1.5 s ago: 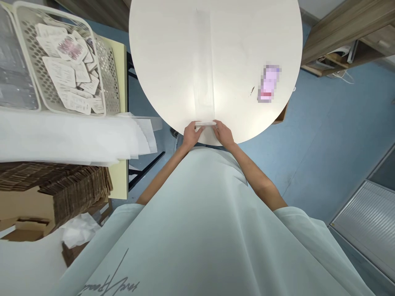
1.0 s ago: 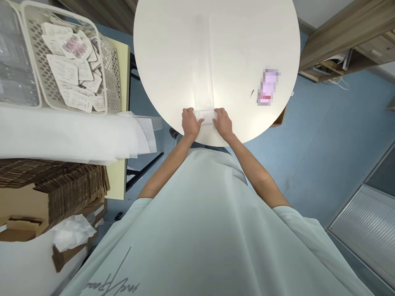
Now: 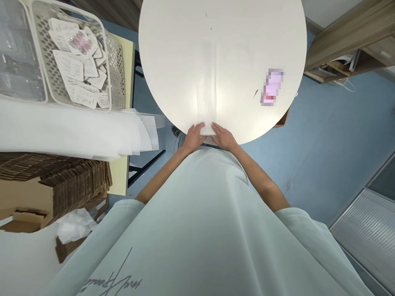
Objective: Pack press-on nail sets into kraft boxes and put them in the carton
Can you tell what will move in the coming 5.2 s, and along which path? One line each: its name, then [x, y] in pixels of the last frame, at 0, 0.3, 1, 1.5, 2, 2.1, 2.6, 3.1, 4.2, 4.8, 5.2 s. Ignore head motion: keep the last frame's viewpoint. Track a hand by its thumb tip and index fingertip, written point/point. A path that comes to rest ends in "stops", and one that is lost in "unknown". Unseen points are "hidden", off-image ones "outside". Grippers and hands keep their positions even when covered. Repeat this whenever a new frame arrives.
white foam wrap around a nail set: [207, 97] [206, 92] [206, 92] [204, 104] [201, 98] [201, 99] [204, 108] [203, 109] [207, 122] [205, 115] [205, 114]
left hand: [205, 136]/[207, 124] [203, 121]/[200, 126] [207, 119]/[209, 110] [207, 134]/[206, 123] [202, 119]/[198, 120] [202, 116]/[195, 110] [208, 132]/[207, 119] [202, 126]/[200, 124] [205, 140]/[207, 126] [204, 123]/[199, 124] [204, 119]/[200, 119]
right hand: [211, 136]/[210, 126] [211, 117]/[212, 116] [210, 125]/[208, 111] [210, 133]/[210, 125] [209, 114]/[212, 110] [208, 112]/[211, 105] [212, 131]/[207, 118] [209, 123]/[211, 119] [209, 136]/[208, 126] [208, 117]/[210, 113] [208, 112]/[210, 107]

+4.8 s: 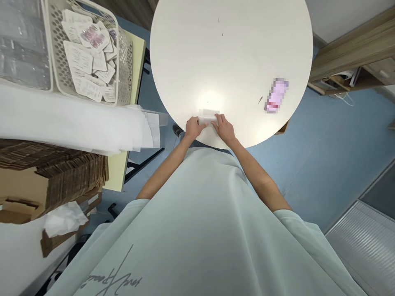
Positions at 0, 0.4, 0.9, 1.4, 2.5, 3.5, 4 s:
white foam wrap around a nail set: [209, 118] [208, 116] [206, 118] [186, 109] [175, 103] stops
kraft cardboard mailer box: [20, 192] [20, 192] [20, 192] [20, 192] [20, 192] [20, 192] outside
left hand: [207, 125]/[202, 126] [207, 121]/[203, 120] [202, 123]/[197, 122] [182, 115]/[179, 112] [148, 152]/[149, 148] [62, 184]/[52, 179] [59, 181]/[57, 176]
right hand: [211, 120]/[213, 115] [212, 115]/[214, 109] [211, 119]/[212, 118] [189, 111]/[193, 113] [192, 131]/[191, 131] [87, 182]/[95, 175] [61, 201]/[65, 194]

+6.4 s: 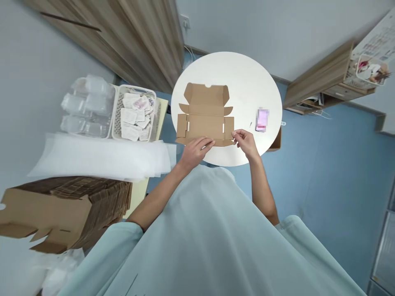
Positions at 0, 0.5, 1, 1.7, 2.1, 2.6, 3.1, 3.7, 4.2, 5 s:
kraft cardboard mailer box: [206, 118] [223, 126] [224, 128] [223, 128] stops
left hand: [206, 144]/[214, 142] [218, 147]/[225, 147] [210, 149]/[215, 145] [206, 152]/[209, 145] [204, 152]/[206, 146] [208, 151]/[210, 142] [208, 151]/[210, 141] [206, 147]/[204, 140] [206, 143]/[205, 131] [207, 144]/[205, 143]
right hand: [230, 130]/[232, 136] [238, 140]/[238, 142] [229, 141]/[227, 141] [231, 148]/[234, 143] [230, 153]/[234, 144] [232, 143]/[234, 140] [224, 132]/[229, 124] [221, 151]/[227, 130] stops

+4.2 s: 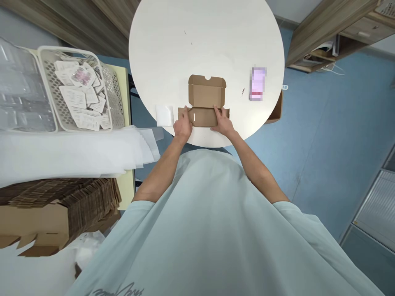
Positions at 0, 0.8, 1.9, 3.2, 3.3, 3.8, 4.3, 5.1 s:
white foam wrap around a nail set: [164, 115] [164, 115] [164, 115] [164, 115] [164, 115] [164, 115] [165, 115] [205, 129]
left hand: [189, 123]/[186, 107] [190, 123]/[189, 123] [194, 123]/[194, 123] [196, 127]/[196, 129] [196, 128]/[196, 129] [176, 119]/[173, 119] [169, 121]/[160, 119] [201, 131]/[201, 124]
right hand: [210, 129]/[214, 104] [208, 129]/[213, 104] [215, 121]/[221, 103] [222, 124]/[222, 127] [223, 124]/[222, 127] [224, 123]/[226, 128] [228, 125]/[228, 130] [209, 128]/[209, 127]

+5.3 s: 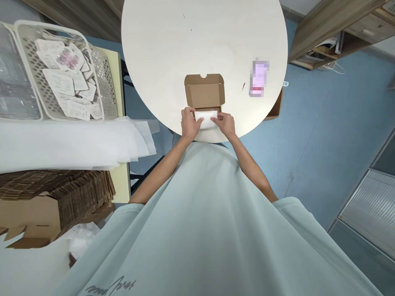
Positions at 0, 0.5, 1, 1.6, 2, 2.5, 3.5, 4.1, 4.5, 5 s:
white foam wrap around a nail set: [206, 120] [210, 117] [210, 116] [213, 105] [213, 105] hidden hidden hidden hidden hidden
kraft cardboard mailer box: [206, 100] [206, 100] [206, 100] [205, 101] [208, 96] [209, 108] [208, 116] [208, 115] [208, 118] [207, 119]
left hand: [201, 119]/[196, 109] [201, 121]/[204, 117] [202, 119]/[203, 115] [195, 93]/[185, 80] [198, 87]/[189, 74] [200, 120]/[197, 109] [197, 127]/[198, 124] [197, 128]/[197, 124] [194, 121]/[194, 122] [196, 121]/[192, 114]
right hand: [212, 117]/[214, 122] [213, 116]/[213, 120] [214, 115]/[215, 118] [215, 86]/[219, 84] [220, 86]/[221, 79] [220, 119]/[218, 119] [222, 126]/[219, 124] [220, 122]/[220, 120] [223, 115]/[221, 118] [222, 116]/[221, 111]

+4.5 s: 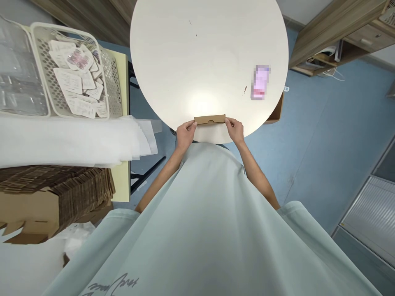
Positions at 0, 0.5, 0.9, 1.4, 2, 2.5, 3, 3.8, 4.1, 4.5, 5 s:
kraft cardboard mailer box: [210, 119] [209, 119] [209, 120] [209, 121] [208, 122] [208, 123] [209, 121] [207, 124] [205, 123] [209, 145] [227, 161]
left hand: [196, 122]/[196, 123] [198, 122]/[195, 115] [197, 124]/[195, 117] [196, 124]/[195, 117] [195, 123]/[193, 120] [194, 125]/[194, 121] [196, 129]/[197, 126] [197, 133]/[195, 128] [197, 137]/[197, 129] [199, 154]/[200, 150] [216, 165]/[214, 164]
right hand: [225, 116]/[222, 120] [223, 117]/[223, 113] [224, 117]/[222, 114] [224, 118]/[222, 114] [221, 120]/[221, 117] [220, 122]/[220, 120] [220, 129]/[221, 127] [217, 128]/[221, 130] [218, 130]/[219, 130] [217, 149]/[222, 151] [236, 167]/[240, 170]

